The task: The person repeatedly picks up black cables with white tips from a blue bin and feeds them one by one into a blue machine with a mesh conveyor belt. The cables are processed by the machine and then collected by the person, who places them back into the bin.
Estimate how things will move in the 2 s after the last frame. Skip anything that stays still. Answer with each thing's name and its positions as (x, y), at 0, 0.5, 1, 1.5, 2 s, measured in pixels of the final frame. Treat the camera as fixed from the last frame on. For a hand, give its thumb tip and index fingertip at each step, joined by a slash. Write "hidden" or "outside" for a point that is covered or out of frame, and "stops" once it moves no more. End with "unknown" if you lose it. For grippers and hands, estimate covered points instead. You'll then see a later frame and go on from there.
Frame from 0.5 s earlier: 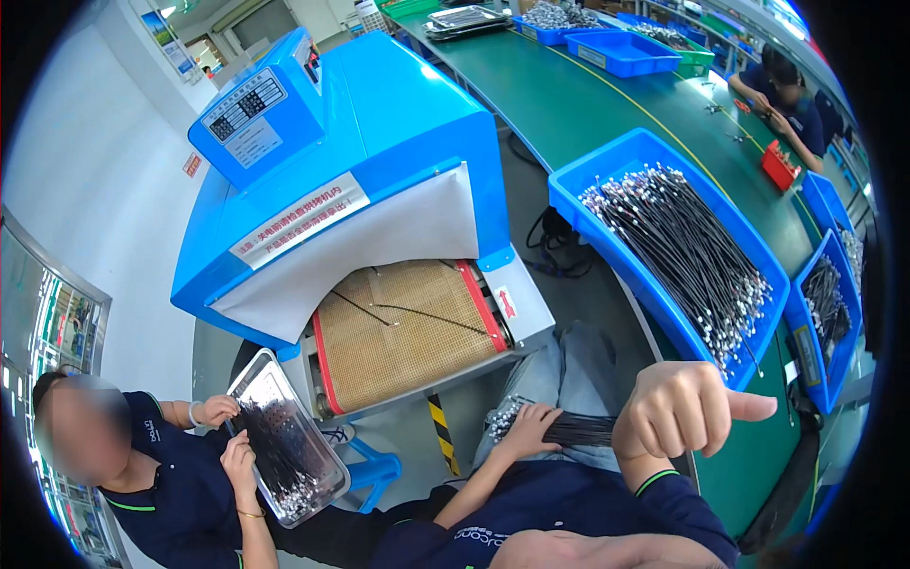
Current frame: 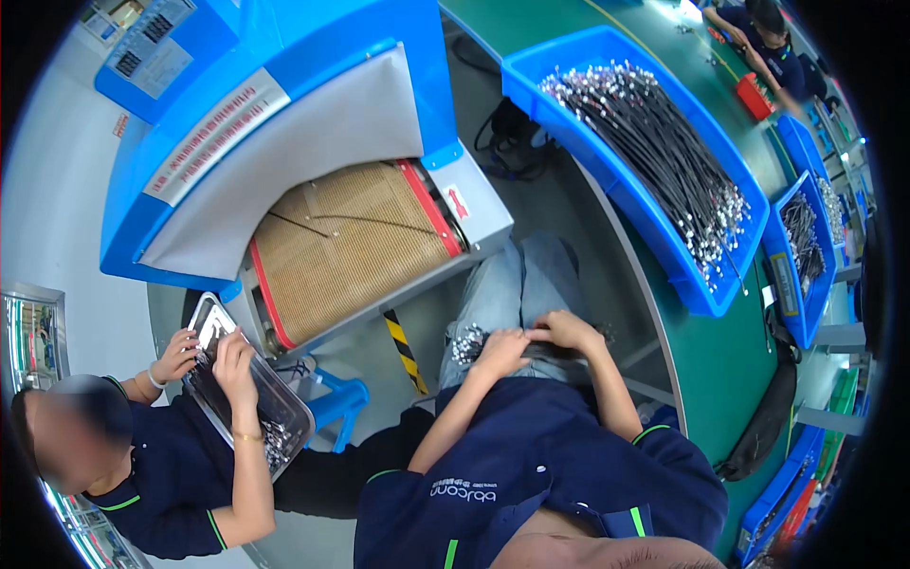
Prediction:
black cable with white tips: hidden hidden (537, 313) (537, 295) (538, 289)
left hand: (529, 362)/(528, 337) (480, 327)/(480, 318) (473, 329)/(475, 320) (471, 317)/(468, 310) (470, 315)/(468, 306)
right hand: (529, 335)/(534, 329) (532, 338)/(536, 333) (527, 319)/(527, 314) (508, 305)/(506, 300) (510, 303)/(506, 296)

